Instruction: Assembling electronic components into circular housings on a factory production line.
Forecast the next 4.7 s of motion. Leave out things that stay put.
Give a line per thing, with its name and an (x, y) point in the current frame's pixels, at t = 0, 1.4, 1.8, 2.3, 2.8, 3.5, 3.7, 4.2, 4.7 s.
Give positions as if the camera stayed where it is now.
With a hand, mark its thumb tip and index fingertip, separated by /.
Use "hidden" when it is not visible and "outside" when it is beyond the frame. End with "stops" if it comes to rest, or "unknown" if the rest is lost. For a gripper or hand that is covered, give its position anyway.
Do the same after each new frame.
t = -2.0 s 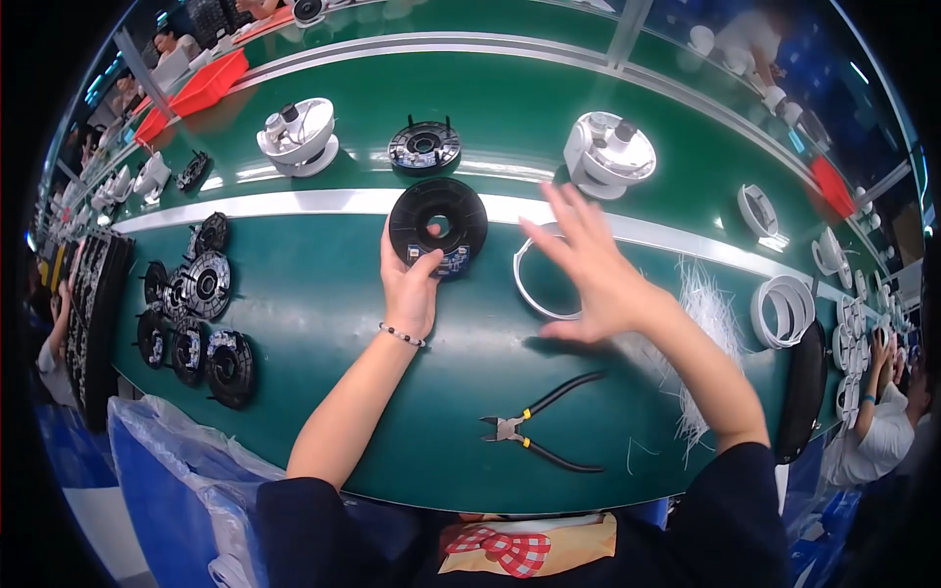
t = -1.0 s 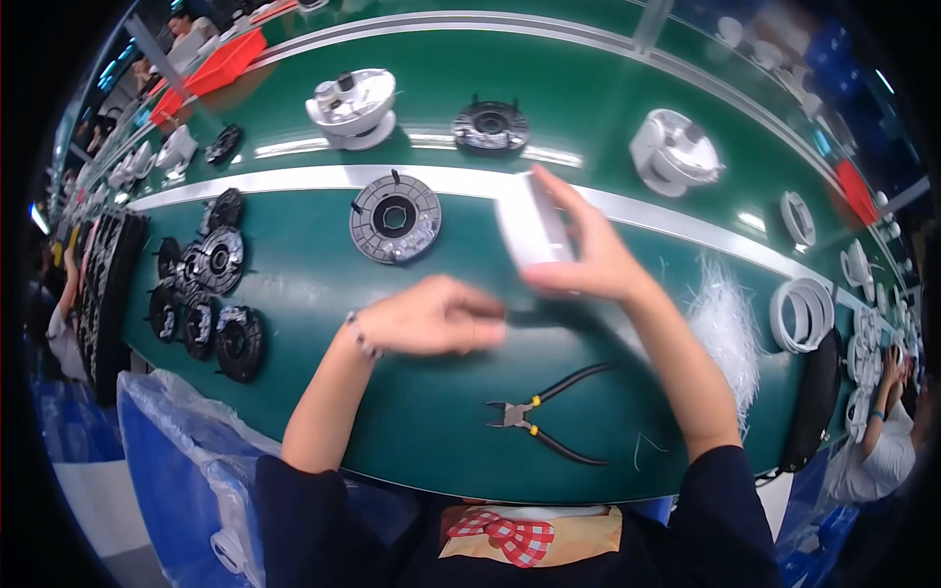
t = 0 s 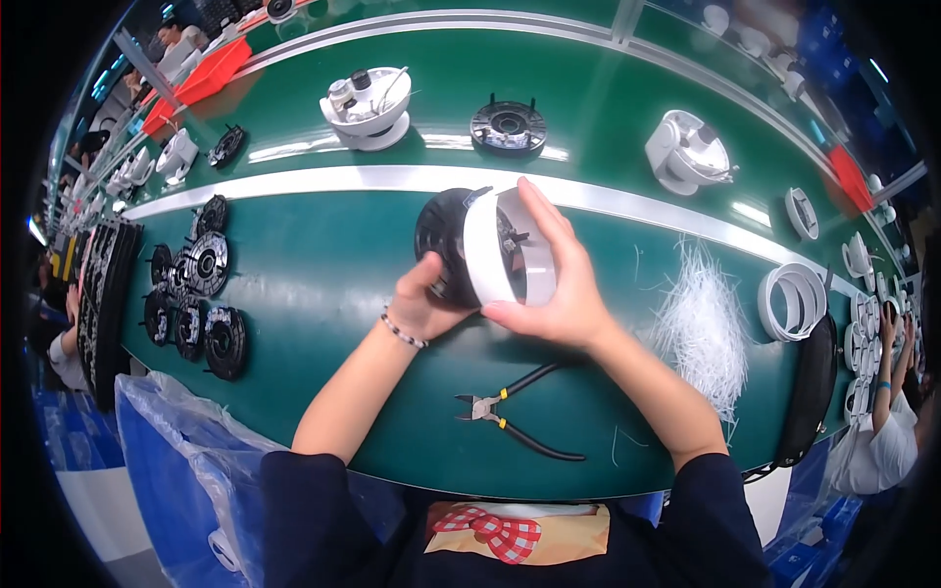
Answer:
black disc with circuit board: (459, 247) (436, 248) (427, 242) (345, 169) (372, 108) stops
white plastic housing ring: (509, 250) (430, 241) (420, 239) (356, 169) (369, 96) stops
black disc with circuit board: (507, 128) (507, 128) (507, 128) (507, 128) (507, 128) (628, 145) (453, 91) (377, 123) (434, 178)
white plastic housing ring: (795, 301) (795, 301) (795, 301) (795, 301) (772, 287) (806, 209) (651, 182) (534, 242) (465, 165)
left hand: (427, 251)/(493, 210) (366, 209)/(462, 206) (399, 223)/(454, 212) (297, 177)/(328, 163) (280, 83)/(268, 66) (576, 128)/(584, 108) (411, 107)/(409, 77) (351, 148)/(344, 118) (389, 209)/(431, 174)
right hand: (491, 308)/(538, 183) (418, 301)/(485, 174) (412, 302)/(465, 175) (565, 278)/(603, 188) (787, 264)/(804, 262) (713, 239)/(729, 204) (598, 274)/(593, 247) (530, 304)/(529, 182) (427, 233)/(522, 126)

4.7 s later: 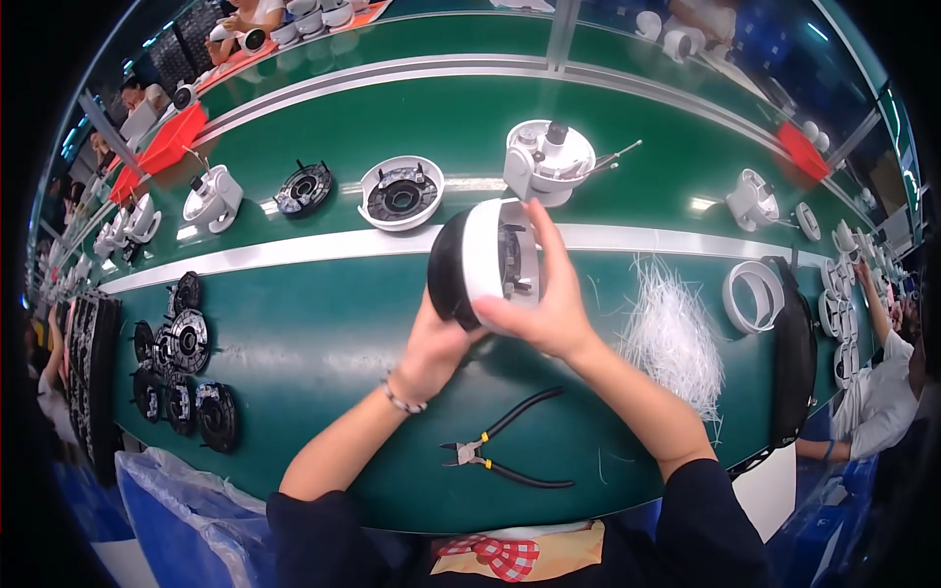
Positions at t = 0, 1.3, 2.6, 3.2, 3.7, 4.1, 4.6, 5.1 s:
black disc with circuit board: (470, 269) (424, 291) (383, 274) (364, 273) (361, 280) (372, 268) (391, 260) (347, 276)
white plastic housing ring: (503, 265) (419, 292) (374, 268) (360, 272) (354, 284) (364, 266) (388, 259) (345, 273)
left hand: (436, 301)/(457, 255) (379, 301)/(419, 266) (258, 227)/(341, 210) (250, 269)/(304, 207) (212, 241)/(294, 220) (254, 224)/(319, 205) (246, 249)/(327, 210) (263, 255)/(292, 241)
right hand: (470, 315)/(532, 204) (390, 351)/(432, 230) (346, 353)/(333, 198) (301, 363)/(315, 203) (295, 372)/(248, 213) (297, 377)/(270, 183) (318, 374)/(317, 164) (290, 281)/(342, 207)

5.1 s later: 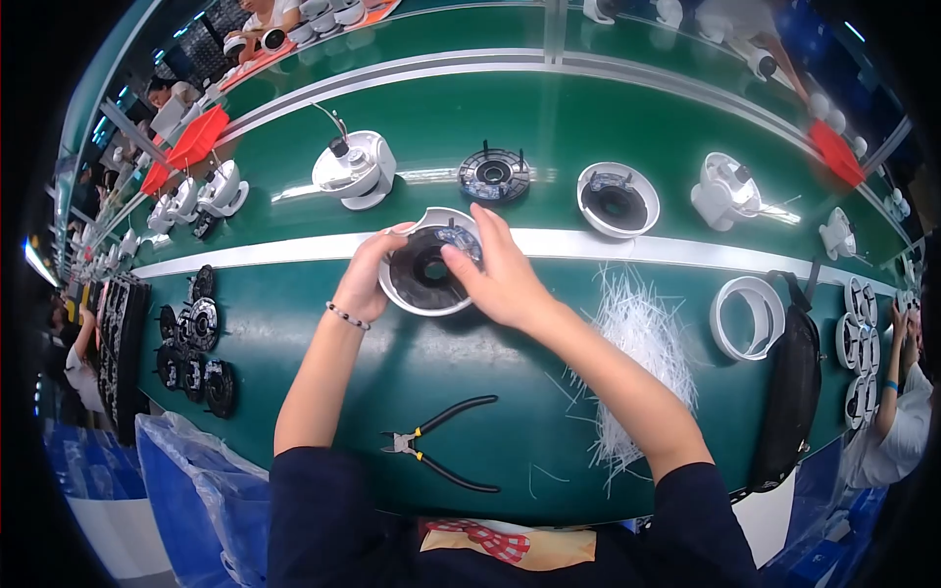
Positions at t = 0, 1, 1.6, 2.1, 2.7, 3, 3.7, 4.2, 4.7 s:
black disc with circuit board: (434, 266) (394, 188) stops
white plastic housing ring: (432, 263) (656, 113) stops
black disc with circuit board: (494, 175) (494, 175) (494, 175) (494, 175) (494, 175) (494, 175) (494, 175) (572, 273) (402, 364)
black and yellow cutting pliers: (429, 442) (623, 377) (812, 235) (824, 248) (814, 229) (815, 230) (824, 183) (749, 79) (600, 44)
left hand: (399, 234)/(420, 227) (744, 150)/(753, 145) (768, 204)/(766, 186) (780, 200)/(778, 198) (793, 199)/(788, 196) (797, 202)/(794, 201) (666, 147)/(661, 123) (618, 190)/(636, 162) (487, 95)/(507, 79)
right hand: (447, 254)/(480, 206) (606, 416)/(606, 391) (810, 266)/(815, 263) (819, 276)/(823, 275) (810, 253)/(818, 250) (811, 256)/(822, 251) (830, 228)/(822, 194) (750, 135)/(733, 102) (634, 89)/(604, 53)

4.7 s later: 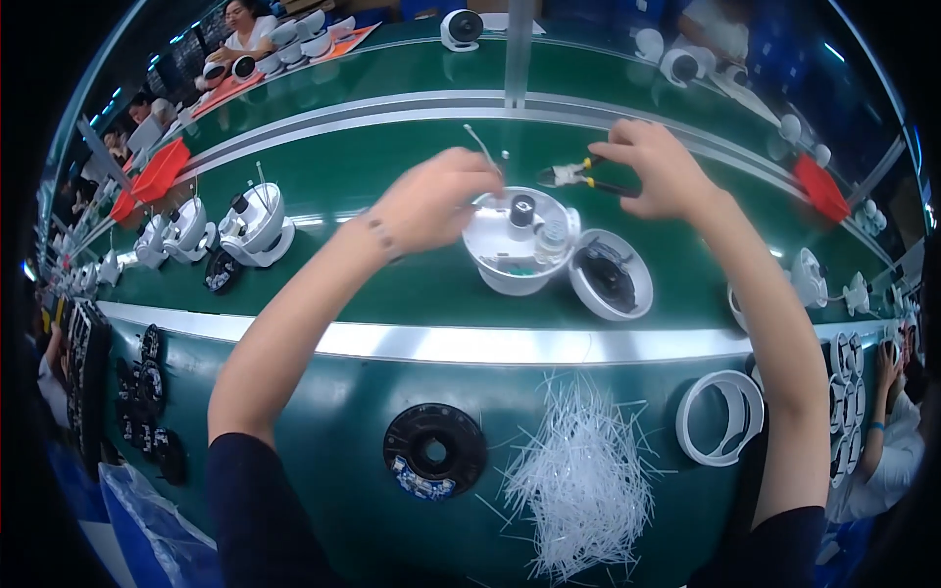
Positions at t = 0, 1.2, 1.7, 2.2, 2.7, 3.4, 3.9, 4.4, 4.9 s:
black and yellow cutting pliers: (593, 173) (595, 176) (666, 142) (331, 261) (326, 209) (322, 206) (218, 209) (231, 200) (232, 195)
left hand: (476, 225)/(495, 206) (548, 169)/(541, 170) (539, 255)/(539, 248) (287, 157)/(303, 144) (316, 166)/(319, 161) (258, 159)/(267, 154) (214, 175)/(226, 157) (229, 173)/(230, 169) (224, 178)/(226, 174)
right hand: (632, 194)/(602, 152) (639, 196)/(602, 154) (694, 170)/(670, 121) (364, 287)/(349, 231) (335, 237)/(349, 205) (337, 233)/(344, 199) (225, 237)/(231, 190) (243, 216)/(250, 196) (244, 213)/(251, 190)

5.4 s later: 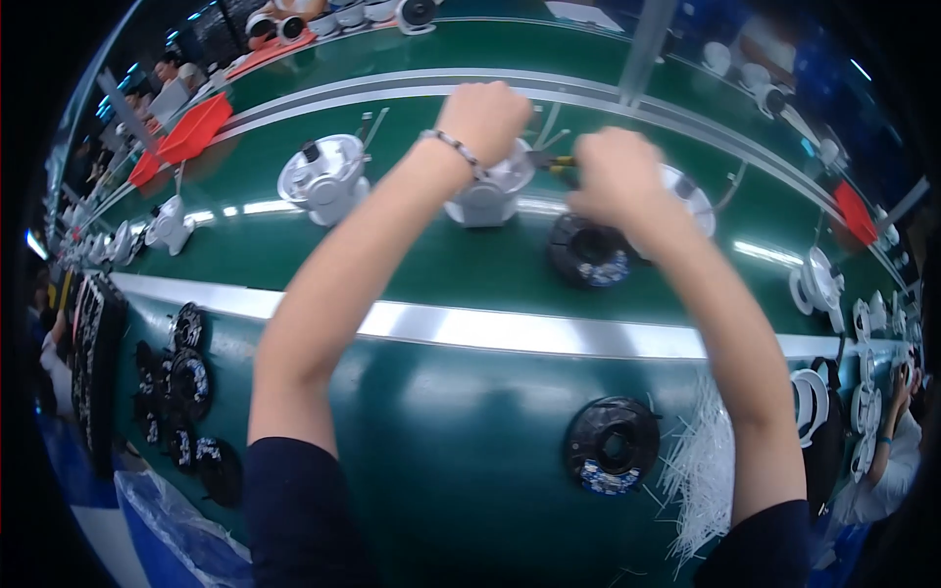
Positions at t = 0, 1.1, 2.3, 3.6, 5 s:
black disc with circuit board: (591, 250) hidden (669, 261) (273, 337) (284, 407)
white plastic housing ring: (810, 407) (810, 407) (810, 407) (364, 406) (254, 416)
black and yellow cutting pliers: (565, 163) (432, 146) (542, 579) (506, 551) (506, 551)
left hand: (514, 124)/(510, 124) (403, 140)/(393, 136) (676, 255)/(673, 222) (258, 349)/(249, 329) (237, 364)/(293, 352)
right hand: (594, 191)/(598, 165) (455, 170)/(470, 147) outside/(567, 564) (329, 422)/(310, 409) (293, 461)/(251, 335)

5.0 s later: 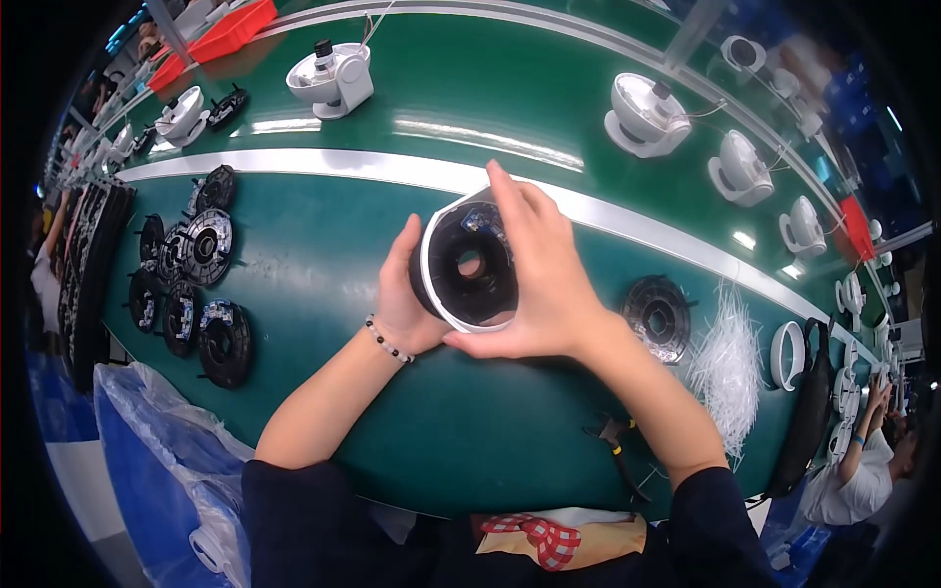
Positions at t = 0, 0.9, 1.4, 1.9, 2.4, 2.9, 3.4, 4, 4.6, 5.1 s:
black disc with circuit board: (656, 319) (656, 319) (656, 319) (656, 319) (656, 319) (588, 293) (424, 209) (455, 230) (402, 249) (404, 252)
black disc with circuit board: (468, 265) (481, 253) (479, 249) (501, 208) (557, 121) (615, 125) stops
white plastic housing ring: (478, 259) (495, 241) (476, 247) (494, 211) (558, 121) (616, 124) stops
white plastic housing ring: (788, 356) (788, 356) (788, 356) (788, 356) (781, 308) (691, 201) (545, 270) (472, 215) (405, 233) (396, 242)
left hand: (408, 211)/(482, 209) (421, 213)/(491, 204) (415, 200)/(498, 202) (426, 196)/(473, 177) (523, 92)/(528, 99) (582, 274)/(588, 223) (411, 228)/(389, 183) (447, 273)/(423, 198) (328, 210)/(413, 199) (333, 210)/(409, 201)
right hand: (469, 328)/(500, 167) (488, 322)/(518, 149) (478, 318)/(488, 169) (444, 289)/(497, 151) (755, 312)/(771, 305) (710, 282)/(712, 269) (571, 335)/(573, 232) (445, 257)/(512, 148) (385, 292)/(428, 151) (374, 304)/(422, 151)

